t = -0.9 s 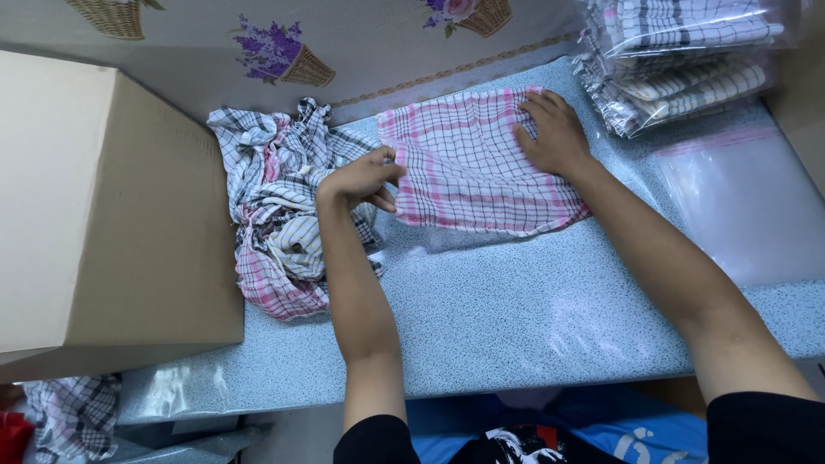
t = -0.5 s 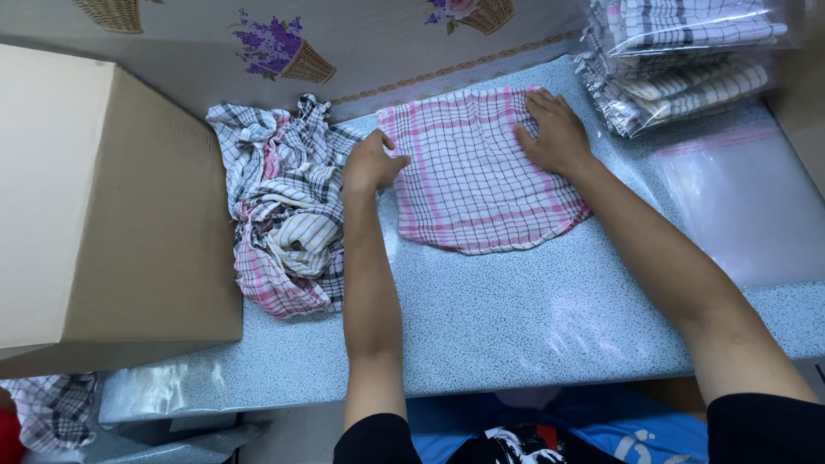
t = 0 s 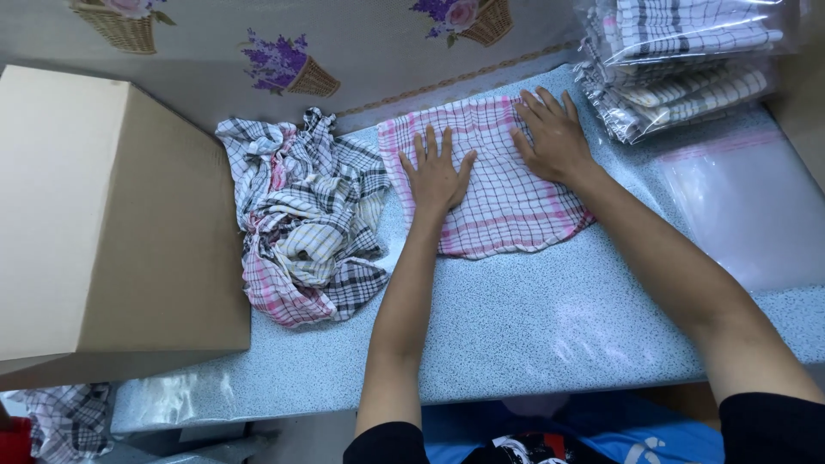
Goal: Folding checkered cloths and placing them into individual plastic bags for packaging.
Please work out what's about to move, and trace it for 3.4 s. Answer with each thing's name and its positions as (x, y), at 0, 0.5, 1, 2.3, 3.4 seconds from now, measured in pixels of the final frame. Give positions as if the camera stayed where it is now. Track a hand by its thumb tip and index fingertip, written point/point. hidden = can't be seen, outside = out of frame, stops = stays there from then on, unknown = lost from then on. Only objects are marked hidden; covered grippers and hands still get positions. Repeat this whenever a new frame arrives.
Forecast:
pink and white checkered cloth: (487, 178) (484, 171) (482, 169) (495, 164) (486, 161)
left hand: (474, 148)/(448, 129) (473, 145)/(447, 129) (442, 142)/(437, 129) (442, 155)/(427, 128) (393, 127)/(391, 115)
right hand: (510, 127)/(514, 105) (501, 143)/(507, 118) (508, 132)/(513, 113) (530, 155)/(526, 121) (537, 168)/(533, 128)

